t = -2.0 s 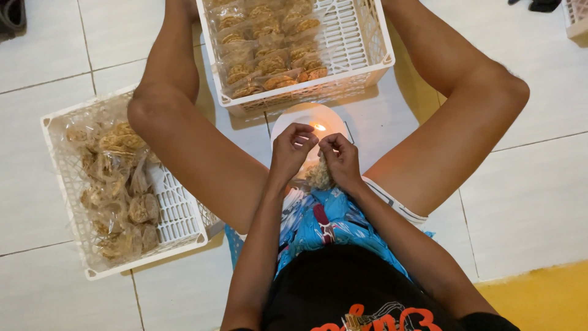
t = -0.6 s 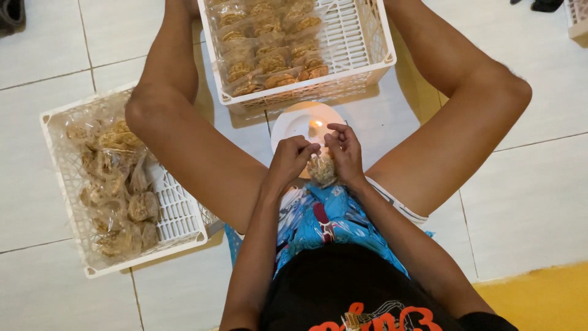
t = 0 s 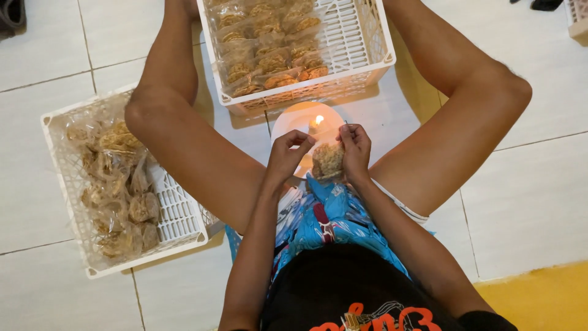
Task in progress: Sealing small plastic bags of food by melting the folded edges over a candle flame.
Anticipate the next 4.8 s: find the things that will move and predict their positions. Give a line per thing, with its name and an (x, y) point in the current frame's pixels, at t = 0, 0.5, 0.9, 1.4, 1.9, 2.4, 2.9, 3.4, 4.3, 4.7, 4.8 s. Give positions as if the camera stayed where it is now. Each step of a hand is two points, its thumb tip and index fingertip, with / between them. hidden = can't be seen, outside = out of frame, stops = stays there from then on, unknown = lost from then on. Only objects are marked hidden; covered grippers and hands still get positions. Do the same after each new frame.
small clear plastic bag of snacks: (327, 159) (329, 158) (326, 156) (306, 155) (305, 148) (311, 149) (317, 155) (328, 159) (331, 162) (322, 160) (320, 159)
left hand: (312, 140)/(311, 142) (319, 137)/(316, 140) (323, 135)/(323, 145) (296, 125)/(296, 138) (303, 116)/(299, 123) (306, 118)/(304, 126) (311, 129)/(309, 138) (319, 131)/(323, 144) (326, 135)/(325, 149) (319, 137)/(319, 148) (316, 138)/(317, 148)
right hand: (344, 126)/(340, 132) (348, 126)/(344, 131) (344, 127)/(343, 134) (322, 141)/(321, 145) (322, 136)/(319, 145) (328, 138)/(325, 147) (340, 145)/(338, 152) (353, 139)/(353, 135) (333, 136)/(334, 132) (327, 141)/(329, 137) (325, 144)/(327, 141)

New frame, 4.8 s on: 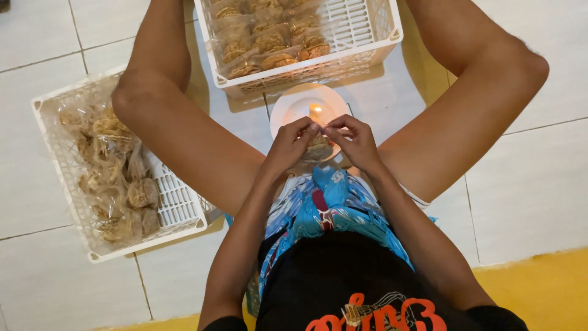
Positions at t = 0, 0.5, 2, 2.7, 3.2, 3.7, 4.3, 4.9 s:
small clear plastic bag of snacks: (319, 147) (322, 146) (309, 140) (313, 147) (320, 139) (321, 143) (327, 154) (328, 166)
left hand: (314, 125)/(316, 135) (313, 127)/(314, 132) (307, 112)/(305, 119) (312, 120)/(312, 125) (312, 132)/(311, 120) (305, 142)/(308, 141) (313, 153)/(313, 153) (329, 174)/(322, 152)
right hand: (324, 132)/(326, 128) (335, 124)/(335, 126) (321, 128)/(322, 136) (334, 132)/(333, 141) (340, 132)/(337, 136) (338, 134)/(334, 138) (346, 143)/(341, 148) (346, 154)/(341, 157)

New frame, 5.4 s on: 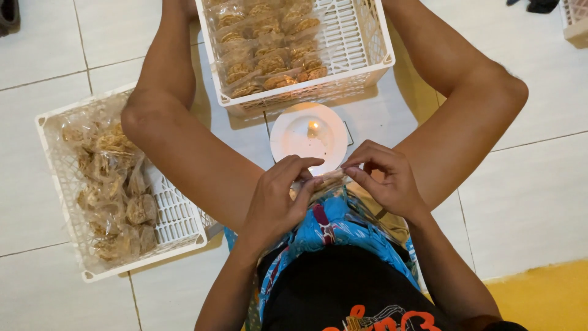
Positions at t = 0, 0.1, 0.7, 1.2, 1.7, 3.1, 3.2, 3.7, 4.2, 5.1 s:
small clear plastic bag of snacks: (329, 182) (329, 183) (333, 185) (333, 182) (326, 174) (321, 154) (320, 154) (315, 155) (313, 165) (318, 166)
left hand: (320, 178)/(322, 167) (318, 178)/(322, 175) (319, 172)/(321, 167) (299, 155)/(302, 141) (302, 152)/(315, 159) (296, 135)/(299, 136) (296, 135)/(298, 136) (291, 139)/(294, 141) (287, 143)/(286, 141) (307, 149)/(307, 148)
right hand: (348, 170)/(345, 167) (346, 171)/(345, 170) (356, 160)/(350, 158) (353, 151)/(347, 150) (341, 143)/(332, 145) (322, 127)/(320, 133) (321, 127)/(321, 132) (316, 127)/(316, 132) (315, 137)/(316, 144) (336, 130)/(327, 128)

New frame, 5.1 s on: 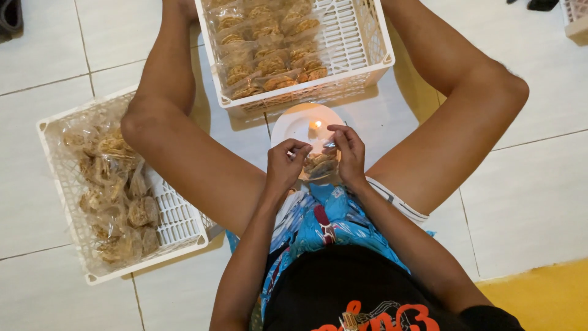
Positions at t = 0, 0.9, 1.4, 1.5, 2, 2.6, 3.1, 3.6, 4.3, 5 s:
small clear plastic bag of snacks: (321, 165) (319, 166) (321, 165) (319, 164) (321, 167) (322, 162) (310, 161) (301, 151) (307, 147) (310, 152)
left hand: (309, 149)/(309, 148) (311, 152)/(311, 151) (311, 149)/(310, 149) (310, 147)/(310, 148) (315, 149)/(313, 150) (313, 144)/(310, 148) (298, 138)/(301, 141) (295, 118)/(292, 129) (307, 118)/(300, 121) (306, 125)/(302, 128)
right hand: (338, 130)/(330, 128) (328, 137)/(325, 143) (333, 132)/(323, 139) (328, 135)/(323, 141) (328, 137)/(324, 145) (333, 131)/(329, 140) (330, 136)/(324, 141) (319, 139)/(319, 145) (317, 139)/(318, 147) (320, 145)/(323, 153)

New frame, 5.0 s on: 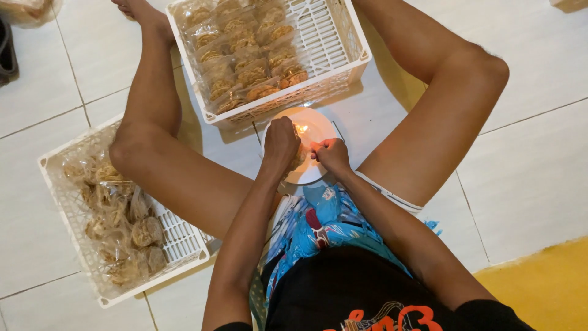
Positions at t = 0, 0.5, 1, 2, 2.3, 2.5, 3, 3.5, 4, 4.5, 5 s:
small clear plastic bag of snacks: (300, 154) (304, 164) (310, 168) (308, 162) (308, 171) (310, 176) (317, 177) (321, 178) (322, 178) (321, 171) (316, 161)
left hand: (292, 129)/(288, 132) (297, 134)/(294, 141) (306, 144)/(304, 151) (301, 156)/(300, 155) (306, 168)/(302, 152) (305, 172)/(303, 171) (313, 170)/(312, 170) (318, 172)/(316, 170) (316, 172)/(314, 172) (308, 156)/(306, 163) (305, 139)/(302, 146)
right hand: (310, 147)/(313, 155) (321, 154)/(321, 161) (339, 153)/(338, 159) (317, 151)/(316, 156) (316, 160)/(315, 160) (318, 169)/(318, 157) (323, 170)/(321, 168) (326, 171)/(323, 168) (323, 172)/(323, 169) (323, 146)/(321, 153) (315, 135)/(317, 141)

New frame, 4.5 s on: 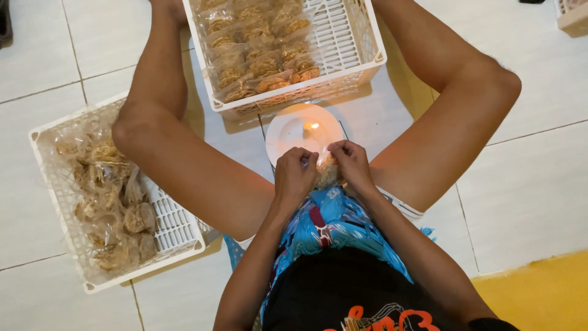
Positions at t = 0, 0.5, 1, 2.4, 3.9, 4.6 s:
small clear plastic bag of snacks: (326, 170) (320, 161) (316, 158) (310, 161) (309, 168) (305, 168)
left hand: (316, 155)/(312, 161) (310, 138)/(307, 145) (304, 136)/(302, 143) (296, 146)/(294, 150) (292, 151)/(293, 156) (290, 135)/(299, 140)
right hand: (329, 146)/(327, 153) (320, 135)/(321, 141) (315, 132)/(318, 139) (310, 140)/(312, 146) (308, 141)/(309, 147) (303, 147)/(304, 151)

